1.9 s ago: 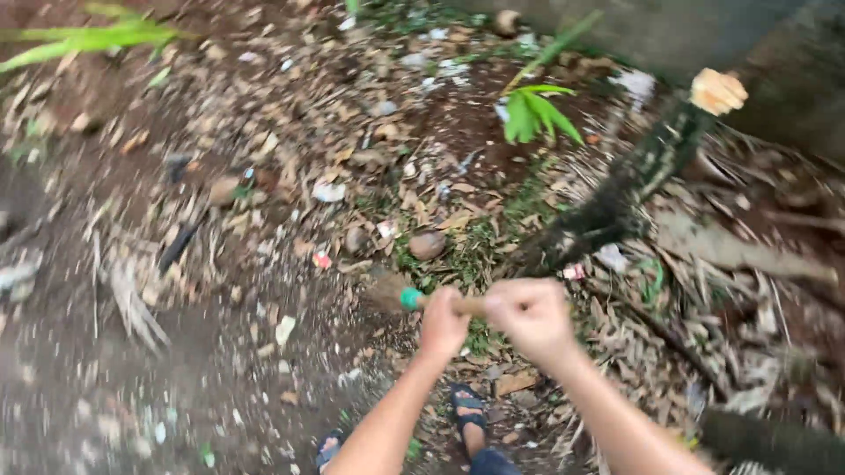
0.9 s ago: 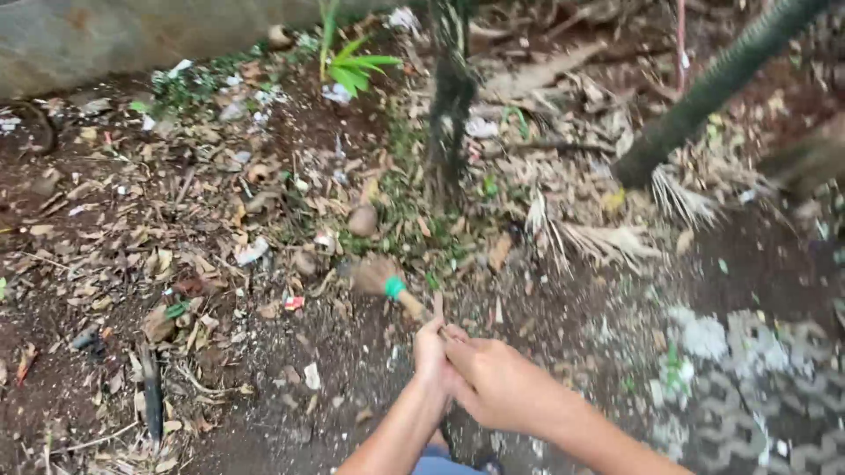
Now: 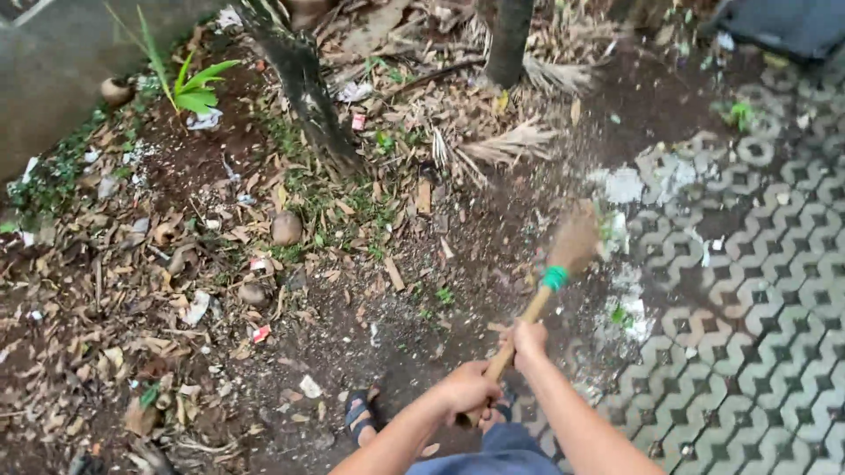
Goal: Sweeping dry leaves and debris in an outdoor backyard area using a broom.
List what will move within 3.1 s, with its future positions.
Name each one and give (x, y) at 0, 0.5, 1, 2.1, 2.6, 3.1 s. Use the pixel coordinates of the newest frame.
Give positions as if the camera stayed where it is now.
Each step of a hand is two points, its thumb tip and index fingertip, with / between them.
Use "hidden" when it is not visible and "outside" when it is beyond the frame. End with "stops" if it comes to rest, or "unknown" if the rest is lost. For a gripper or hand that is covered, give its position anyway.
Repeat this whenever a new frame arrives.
stick broom with bamboo handle and green band: (544, 293) (294, 288) (169, 244) (161, 244) (154, 245) (196, 280)
left hand: (497, 392)/(500, 379) (274, 392)/(278, 381) (189, 402)/(179, 362) (126, 336)/(141, 324) (81, 353)/(109, 312) (130, 350)/(149, 348)
right hand: (511, 319)/(510, 322) (293, 321)/(294, 320) (187, 306)/(194, 300) (173, 286)/(174, 285) (145, 294)/(163, 285) (193, 306)/(193, 309)

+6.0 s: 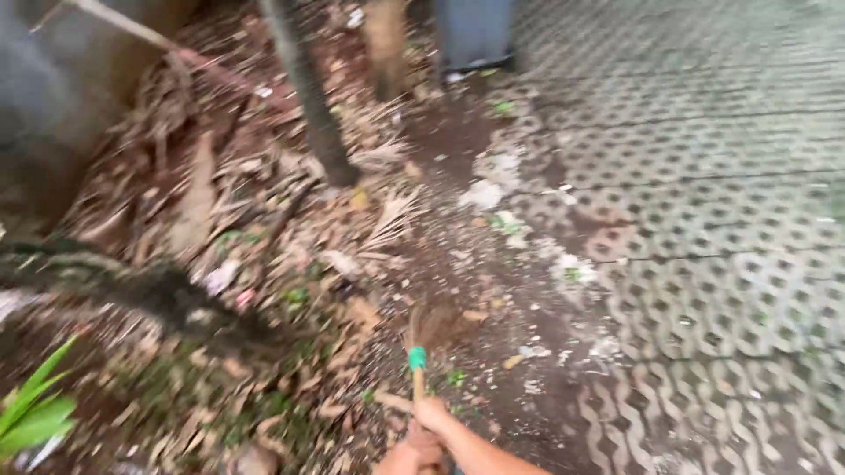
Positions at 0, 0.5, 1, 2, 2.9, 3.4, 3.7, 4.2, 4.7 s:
stick broom with bamboo handle and green band: (417, 371) (344, 316) (425, 287) (269, 228) (353, 197) (358, 151) (425, 157) (330, 151) (422, 202)
left hand: outside/(415, 469) (435, 406)/(427, 399) (508, 402)/(509, 392) (344, 307)/(339, 296) (388, 246)/(388, 236) (442, 202)/(439, 194) (436, 186)/(433, 183) (395, 180)/(398, 169) (405, 241)/(408, 232)
right hand: (404, 408)/(406, 415) (365, 361)/(358, 351) (451, 331)/(443, 331) (310, 283)/(308, 275) (356, 248)/(353, 248) (385, 199)/(378, 195) (416, 211)/(417, 210) (347, 208)/(341, 204) (422, 252)/(423, 256)

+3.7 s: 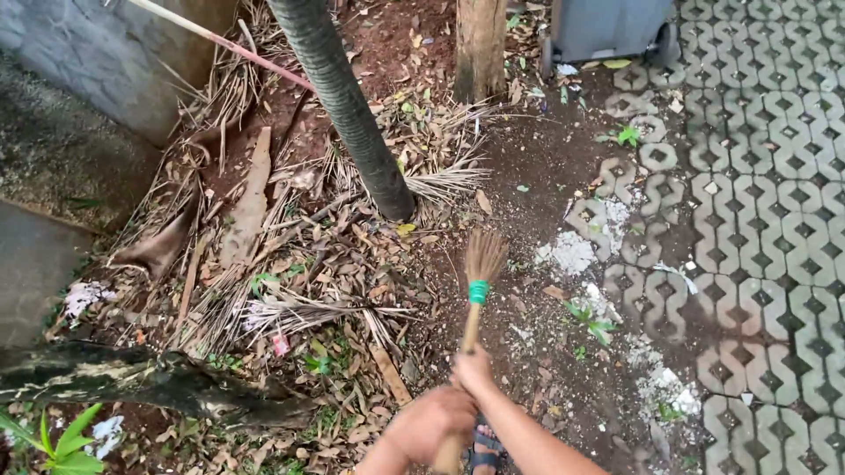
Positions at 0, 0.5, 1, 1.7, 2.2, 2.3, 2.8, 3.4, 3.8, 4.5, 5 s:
stick broom with bamboo handle and green band: (475, 307) (343, 299) (455, 397) (283, 453) (231, 422) (199, 412) (405, 474) (342, 384) (416, 252) (410, 100) (434, 54)
left hand: (466, 441)/(463, 435) (404, 428)/(411, 412) outside outside outside outside outside outside (530, 418)/(530, 388) (425, 173)/(426, 157) (445, 143)/(447, 123)
right hand: (456, 355)/(458, 345) (363, 353)/(359, 338) (451, 424)/(451, 430) outside (238, 447)/(241, 449) (211, 442)/(219, 440) outside (342, 410)/(349, 399) (448, 312)/(444, 311) (412, 155)/(414, 147) (436, 115)/(444, 112)

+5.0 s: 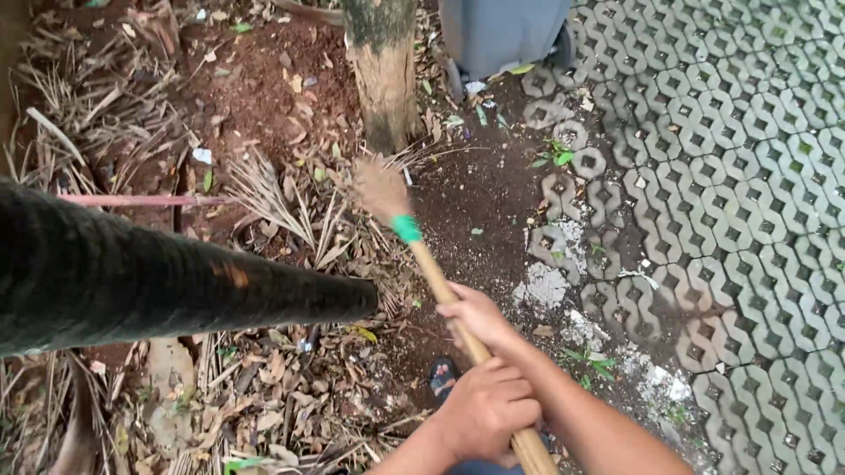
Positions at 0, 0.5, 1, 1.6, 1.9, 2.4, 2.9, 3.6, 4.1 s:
stick broom with bamboo handle and green band: (417, 247) (350, 260) (428, 235) (352, 191) (428, 232) (448, 219) (504, 236) (756, 266) outside
left hand: (524, 441)/(522, 422) (432, 380)/(417, 370) (472, 388)/(461, 376) (458, 366)/(453, 351) (502, 402)/(528, 365) (473, 322)/(469, 314) (516, 265)/(520, 267) (735, 269)/(741, 276) (812, 227)/(816, 237)
right hand: (439, 310)/(436, 286) (360, 303)/(361, 298) (427, 285)/(432, 271) (374, 259)/(373, 229) (462, 294)/(465, 289) (514, 293)/(507, 280) (580, 323)/(576, 305) outside outside

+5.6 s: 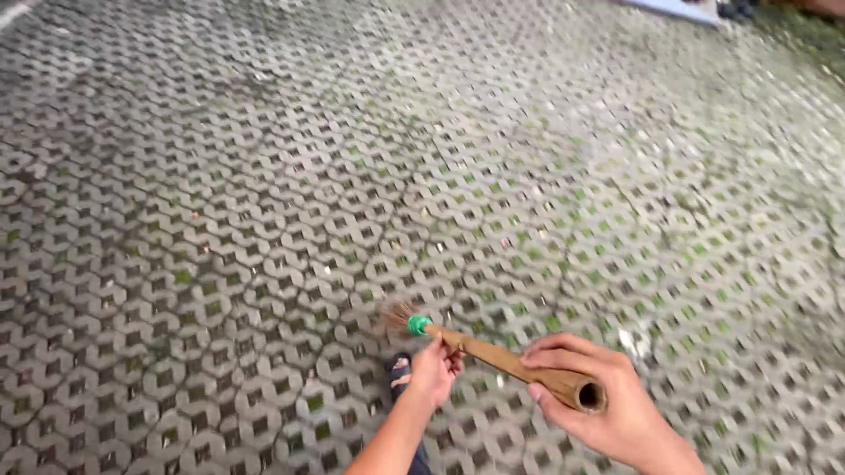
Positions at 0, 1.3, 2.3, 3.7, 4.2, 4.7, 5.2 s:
stick broom with bamboo handle and green band: (433, 332) (434, 3) outside outside (403, 36) (431, 75) (398, 52)
left hand: (438, 333)/(453, 340) (457, 48)/(446, 43) outside (455, 9)/(458, 12) (449, 52)/(454, 59) (461, 93)/(469, 101) (457, 42)/(459, 51)
right hand: (533, 391)/(528, 366) outside outside outside (477, 4)/(460, 9) (484, 34)/(480, 40) (463, 25)/(464, 30)

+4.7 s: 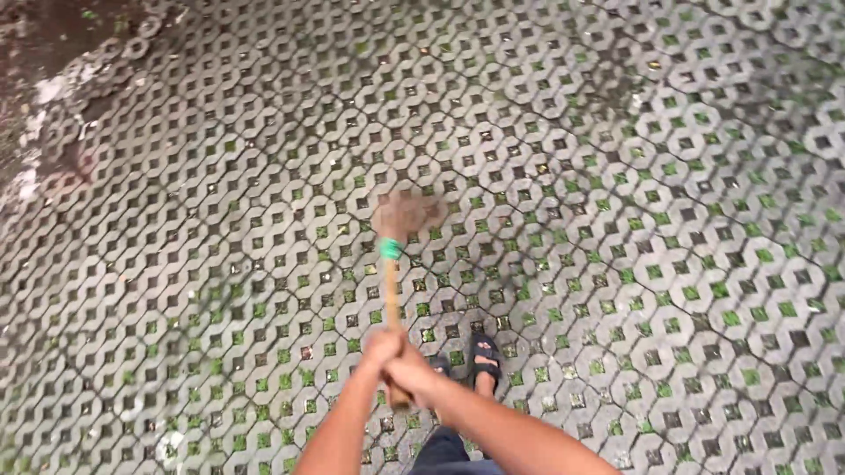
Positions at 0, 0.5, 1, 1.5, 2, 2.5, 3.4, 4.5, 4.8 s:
stick broom with bamboo handle and green band: (391, 268) (375, 203) (380, 295) (137, 266) (86, 302) (68, 412) (92, 246) (123, 135) (207, 194)
left hand: (404, 327)/(396, 339) (423, 321)/(433, 329) (334, 353)/(342, 382) (135, 327)/(163, 343) (185, 353)/(213, 351) (181, 368)/(194, 361) (184, 235)/(200, 238) (193, 98)/(203, 98) (250, 148)/(255, 143)
right hand: (376, 355)/(376, 347) (420, 328)/(426, 333) (342, 349)/(343, 359) (165, 325)/(170, 330) (168, 346)/(189, 346) (144, 385)/(154, 382) (134, 262)/(126, 260) (174, 61)/(160, 74) (221, 95)/(219, 117)

